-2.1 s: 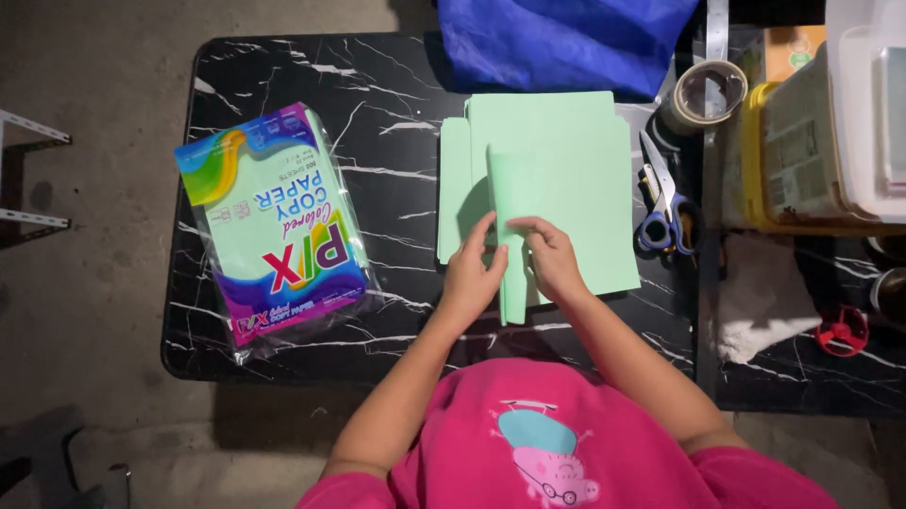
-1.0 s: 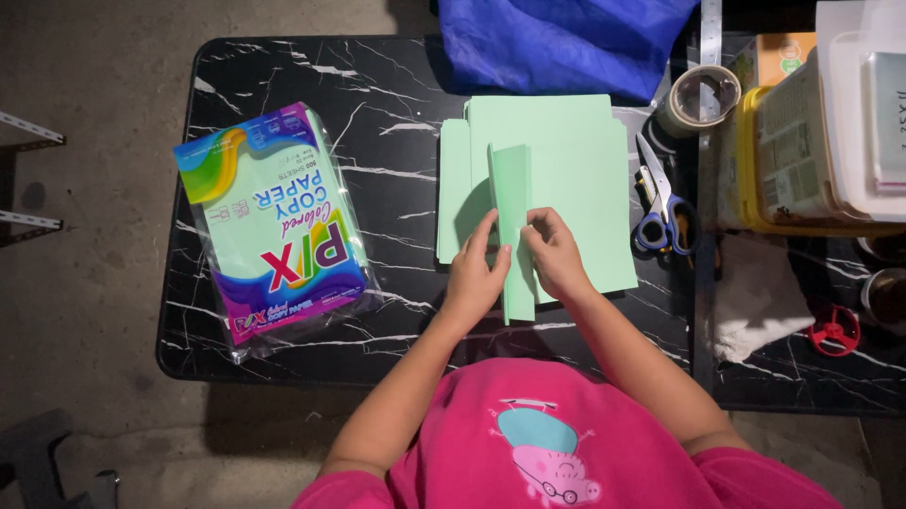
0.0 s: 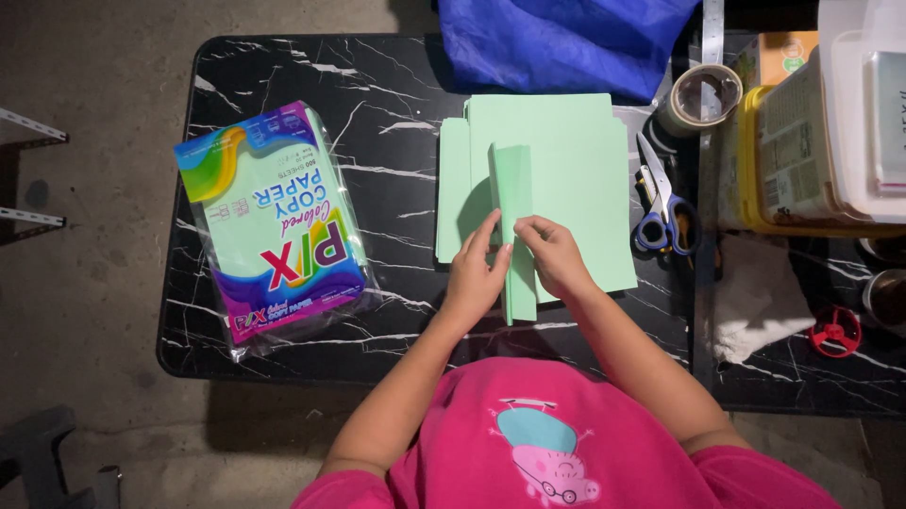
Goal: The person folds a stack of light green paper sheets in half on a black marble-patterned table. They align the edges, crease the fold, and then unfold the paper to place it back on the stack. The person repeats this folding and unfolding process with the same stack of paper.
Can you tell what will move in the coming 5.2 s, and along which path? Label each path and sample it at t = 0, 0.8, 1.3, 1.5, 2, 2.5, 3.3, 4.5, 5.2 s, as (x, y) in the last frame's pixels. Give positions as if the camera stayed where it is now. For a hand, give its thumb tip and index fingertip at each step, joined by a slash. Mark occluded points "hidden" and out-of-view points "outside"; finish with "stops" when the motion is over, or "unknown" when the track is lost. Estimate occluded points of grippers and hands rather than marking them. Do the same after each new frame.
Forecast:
right hand: (520, 227)/(511, 227) (512, 229)/(507, 230) (519, 228)/(513, 230) (519, 231)/(516, 225) (524, 234)/(510, 230) (518, 227)/(509, 232) (523, 239)/(527, 200) (516, 231)/(511, 229) (523, 232)/(512, 223)

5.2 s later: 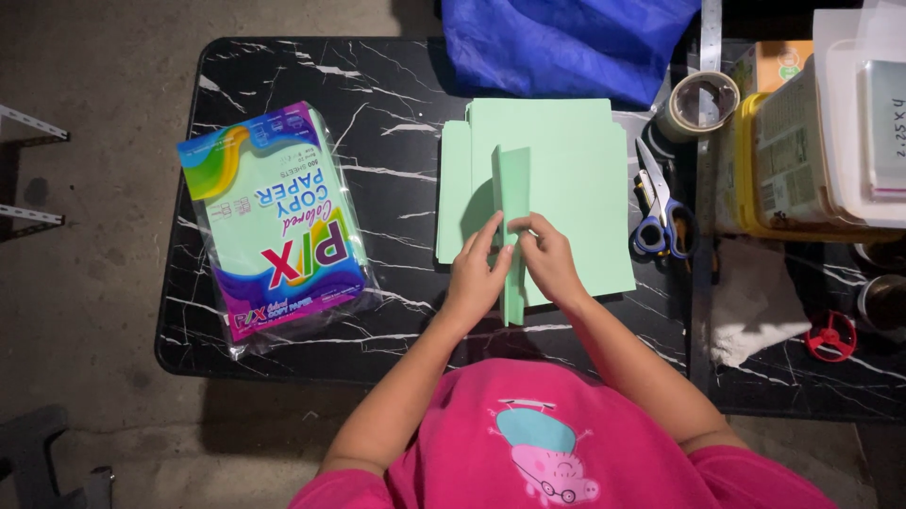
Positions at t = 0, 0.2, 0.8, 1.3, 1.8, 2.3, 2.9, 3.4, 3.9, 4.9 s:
left hand: (508, 248)/(501, 213) (499, 246)/(503, 228) (547, 289)/(529, 255) (495, 231)/(495, 216) (491, 235)/(490, 220) (493, 235)/(489, 222) (496, 237)/(490, 222) (502, 241)/(494, 222) (500, 239)/(494, 219) (493, 241)/(490, 227)
right hand: (522, 234)/(512, 225) (513, 227)/(513, 226) (515, 232)/(516, 231) (511, 233)/(510, 232) (512, 230)/(508, 235) (514, 231)/(510, 234) (524, 234)/(513, 209) (509, 226)/(507, 226) (514, 225)/(509, 228) (497, 229)/(501, 229)

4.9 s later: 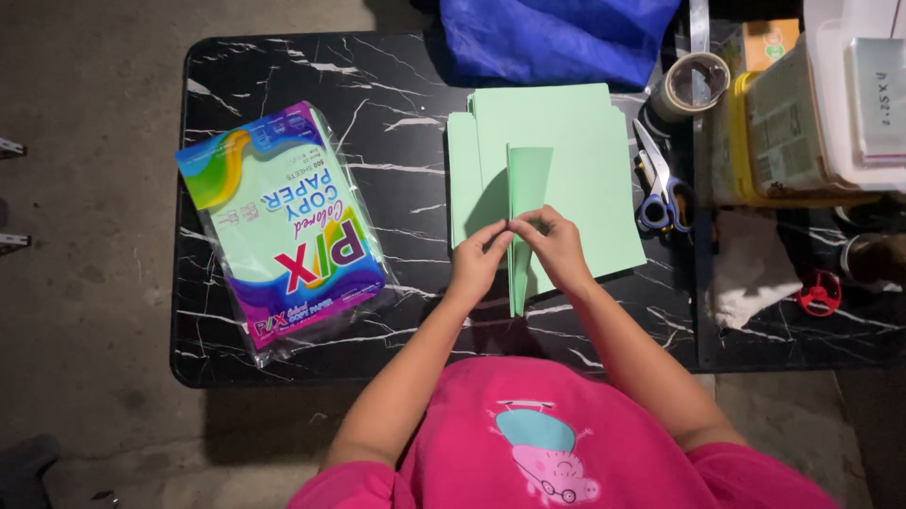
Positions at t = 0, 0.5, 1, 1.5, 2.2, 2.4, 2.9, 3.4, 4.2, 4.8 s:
left hand: (510, 235)/(504, 221) (506, 233)/(501, 220) (505, 235)/(501, 222) (505, 235)/(502, 222) (499, 233)/(492, 210) (500, 230)/(483, 193) (508, 236)/(518, 216) (530, 239)/(523, 223) stops
right hand: (515, 224)/(518, 223) (524, 223)/(518, 223) (524, 223)/(517, 215) (520, 221)/(517, 223) (528, 221)/(527, 222) (532, 220)/(534, 220) (539, 225)/(527, 221) stops

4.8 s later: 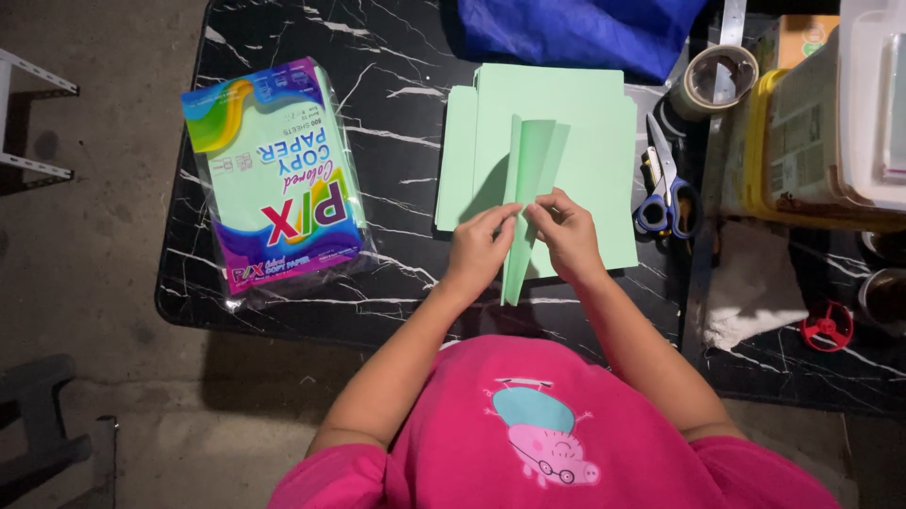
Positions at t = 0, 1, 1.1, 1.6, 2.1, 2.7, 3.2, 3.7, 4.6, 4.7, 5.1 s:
bunch of light green paper sheets: (528, 188) (523, 183) (520, 183) (520, 183) (525, 187) (515, 190) (515, 192) stops
left hand: (515, 219)/(518, 206) (512, 221)/(507, 193) (511, 221)/(511, 197) (502, 244)/(492, 217) (495, 224)/(491, 208) (497, 212)/(495, 203) (495, 209)/(500, 214) (496, 211)/(500, 217) (495, 207)/(498, 206) stops
right hand: (531, 208)/(528, 208) (518, 203)/(519, 206) (519, 205)/(522, 209) (534, 201)/(532, 207) (528, 192)/(528, 200) (520, 199)/(514, 202) (511, 208)/(514, 205) (508, 211)/(511, 207) (503, 211)/(509, 209) (503, 212)/(509, 210) (516, 205)/(512, 211)

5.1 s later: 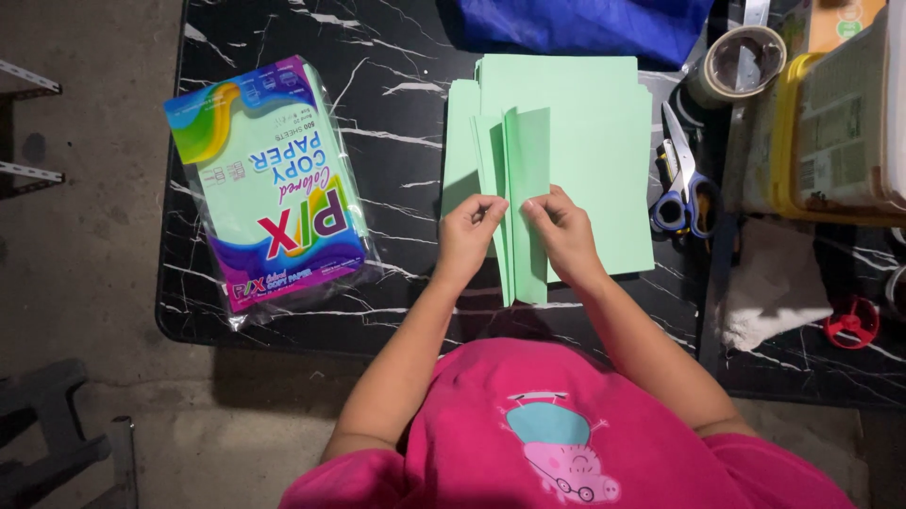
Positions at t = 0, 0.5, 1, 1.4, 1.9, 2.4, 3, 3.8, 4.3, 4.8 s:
left hand: (504, 205)/(504, 204) (500, 199)/(502, 201) (501, 200)/(502, 202) (500, 201)/(499, 200) (491, 202)/(501, 186) (488, 200)/(477, 158) (504, 205)/(503, 190) (492, 198)/(493, 172) (510, 196)/(508, 196) (505, 194)/(512, 195)
right hand: (527, 205)/(522, 211) (530, 203)/(532, 196) (511, 211)/(516, 208) (513, 211)/(513, 214) (525, 209)/(529, 200) (515, 212)/(513, 201) (507, 209)/(516, 206) (519, 206)/(519, 210) stops

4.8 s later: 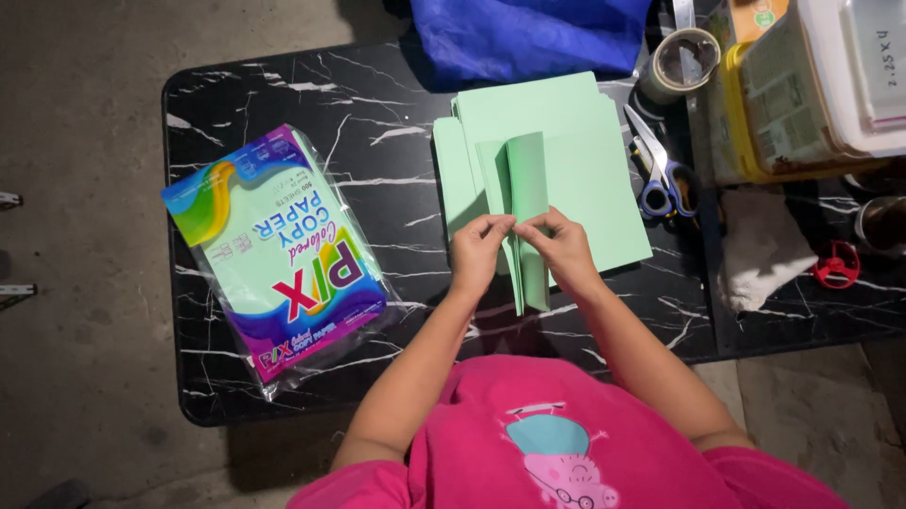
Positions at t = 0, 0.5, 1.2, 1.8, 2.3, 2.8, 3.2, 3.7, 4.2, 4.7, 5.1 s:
left hand: (508, 219)/(513, 219) (509, 218)/(512, 218) (508, 219)/(511, 219) (509, 219)/(512, 218) (507, 220)/(509, 218) (508, 221)/(511, 216) (503, 226)/(506, 204) (500, 221)/(488, 198) (502, 226)/(496, 209) stops
right hand: (520, 229)/(521, 231) (526, 225)/(525, 230) (533, 227)/(523, 219) (526, 228)/(529, 224) (534, 228)/(535, 202) (523, 230)/(525, 224) (533, 223)/(538, 215) (523, 222)/(519, 217) (514, 227)/(518, 224) stops

